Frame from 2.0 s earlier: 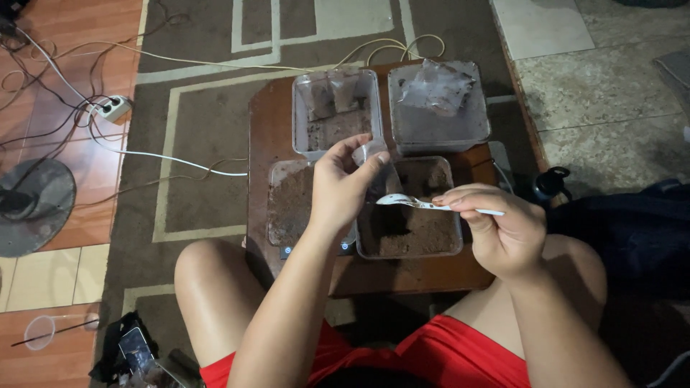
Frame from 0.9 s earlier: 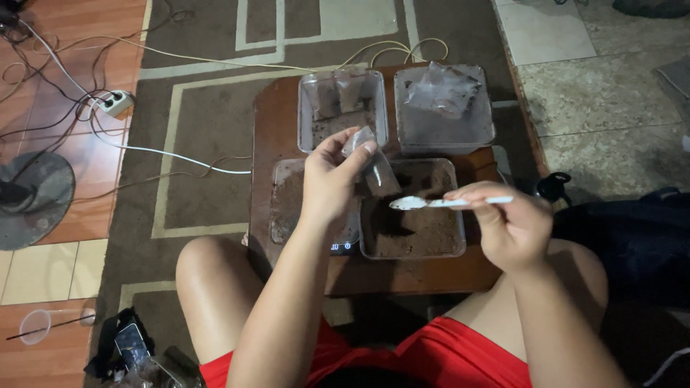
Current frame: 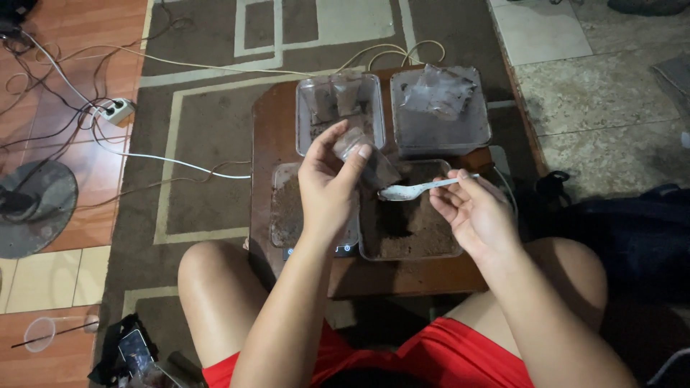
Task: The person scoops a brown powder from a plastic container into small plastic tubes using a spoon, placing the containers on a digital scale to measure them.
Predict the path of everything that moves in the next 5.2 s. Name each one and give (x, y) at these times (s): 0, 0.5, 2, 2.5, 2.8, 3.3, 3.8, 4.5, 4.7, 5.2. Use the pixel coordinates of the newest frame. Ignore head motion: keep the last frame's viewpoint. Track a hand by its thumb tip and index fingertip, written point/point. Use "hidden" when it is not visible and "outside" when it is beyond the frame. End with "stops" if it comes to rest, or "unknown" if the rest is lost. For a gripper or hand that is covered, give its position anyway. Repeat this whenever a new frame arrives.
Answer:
white plastic spoon: (427, 186) (447, 175) (427, 192) (425, 202) (425, 206) (452, 188) (426, 198) (428, 196) (375, 228) (427, 204)
small clear plastic bag of brown powder: (369, 160) (341, 166) (279, 190) (291, 194) (292, 191) (296, 199) (321, 205) (341, 213) (342, 216) (332, 209)
left hand: (368, 150)/(345, 123) (339, 163)/(313, 133) (300, 190)/(264, 165) (311, 197)/(279, 167) (313, 198)/(279, 170) (318, 202)/(285, 174) (336, 212)/(311, 177) (352, 223)/(338, 188) (353, 226)/(341, 192) (346, 217)/(327, 184)
right hand: (464, 173)/(453, 174) (490, 162)/(477, 161) (442, 192)/(430, 194) (436, 193)/(428, 196) (437, 194)/(430, 200) (479, 178)/(463, 185) (439, 189)/(433, 193) (467, 187)/(451, 185) (391, 237)/(379, 236) (441, 196)/(434, 197)

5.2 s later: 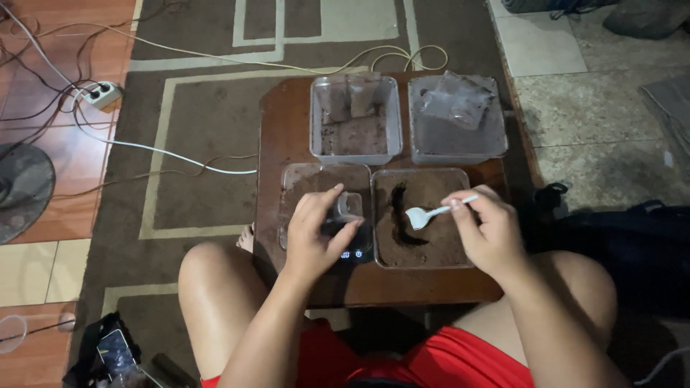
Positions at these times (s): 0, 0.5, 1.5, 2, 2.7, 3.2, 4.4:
white plastic spoon: (440, 210) (466, 193) (441, 203) (443, 199) (459, 195) (428, 204) (443, 217)
small clear plastic bag of brown powder: (345, 211) (351, 213) (349, 212) (354, 212) (329, 200) (329, 202) (266, 207)
left hand: (359, 220)/(342, 185) (362, 223)/(350, 190) (359, 221)/(348, 189) (362, 222)/(352, 190) (348, 209)/(316, 169) (347, 209)/(325, 179) (294, 208)/(269, 185)
right hand: (455, 203)/(447, 204) (506, 178)/(491, 179) (458, 195)/(450, 198) (481, 191)/(467, 189) (479, 192)/(466, 193) (443, 208)/(432, 211) (454, 213)/(447, 218)

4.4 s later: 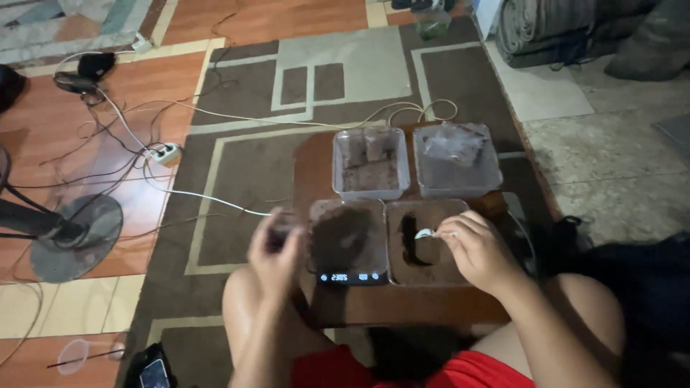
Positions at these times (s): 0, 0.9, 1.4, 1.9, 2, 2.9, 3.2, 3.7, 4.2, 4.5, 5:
white plastic spoon: (434, 234) (437, 226) (428, 220) (423, 222) (429, 225) (432, 223) (423, 221) (431, 224) (427, 230) (435, 243) (434, 241)
small clear plastic bag of brown powder: (282, 232) (240, 240) (245, 235) (201, 225) (202, 226) (224, 233) (240, 231) (232, 227) stops
left hand: (306, 233)/(285, 213) (239, 236)/(225, 226) (244, 232)/(231, 222) (200, 214)/(186, 213) (206, 212)/(188, 210) (229, 225)/(212, 219) (255, 227)/(233, 214) (236, 218)/(219, 211) stops
right hand: (443, 230)/(439, 235) (441, 223)/(436, 226) (439, 223)/(431, 226) (435, 223)/(426, 225) (437, 223)/(431, 225) (441, 222)/(436, 222) (436, 219)/(428, 222) (442, 217)/(438, 220) (439, 225)/(432, 228) stops

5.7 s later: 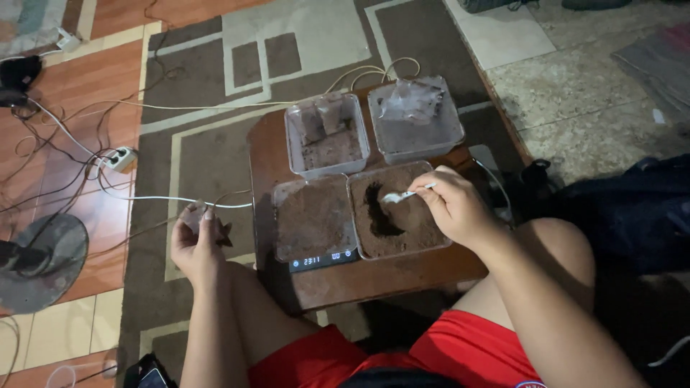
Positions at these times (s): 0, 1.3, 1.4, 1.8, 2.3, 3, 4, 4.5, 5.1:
white plastic spoon: (408, 194) (398, 205) (399, 197) (392, 201) (400, 195) (399, 195) (395, 205) (395, 197) (384, 195)
right hand: (418, 187)/(411, 189) (406, 201)/(398, 204) (408, 196)/(398, 197) (403, 199)/(397, 200) (406, 196)/(403, 195) (407, 192)/(402, 197) (401, 197)/(397, 205) (400, 196)/(395, 197) (389, 202)/(384, 202)

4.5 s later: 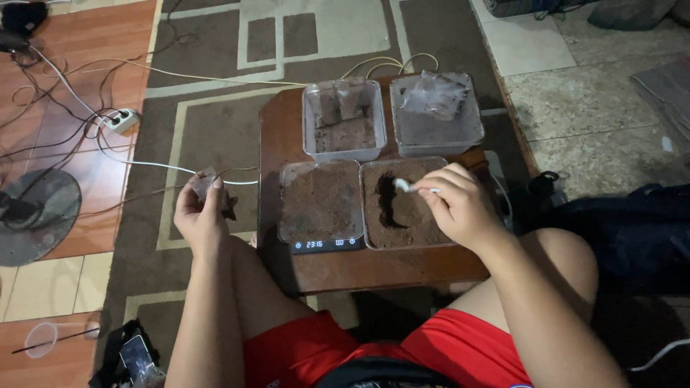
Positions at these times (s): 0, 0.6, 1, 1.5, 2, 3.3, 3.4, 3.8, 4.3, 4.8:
white plastic spoon: (415, 189) (404, 186) (411, 187) (406, 188) (399, 193) (426, 201) (420, 208) (420, 213) (420, 210) (426, 196)
right hand: (421, 188)/(415, 189) (409, 193)/(403, 193) (415, 188)/(409, 186) (412, 189)/(405, 190) (403, 194)/(396, 196) (439, 189)/(430, 199) (430, 198)/(422, 207) (430, 200)/(422, 213) (429, 195)/(424, 207) (425, 192)/(424, 194)

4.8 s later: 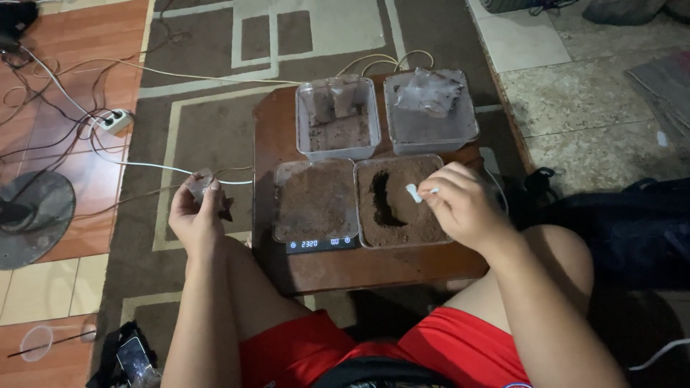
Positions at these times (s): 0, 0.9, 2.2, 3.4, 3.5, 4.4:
white plastic spoon: (422, 194) (411, 196) (411, 183) (419, 186) (419, 189) (414, 186)
right hand: (420, 190)/(419, 192) (415, 191)/(412, 195) (425, 182)/(416, 185) (431, 178)/(422, 184) (428, 181)/(421, 187) (425, 184)/(417, 190)

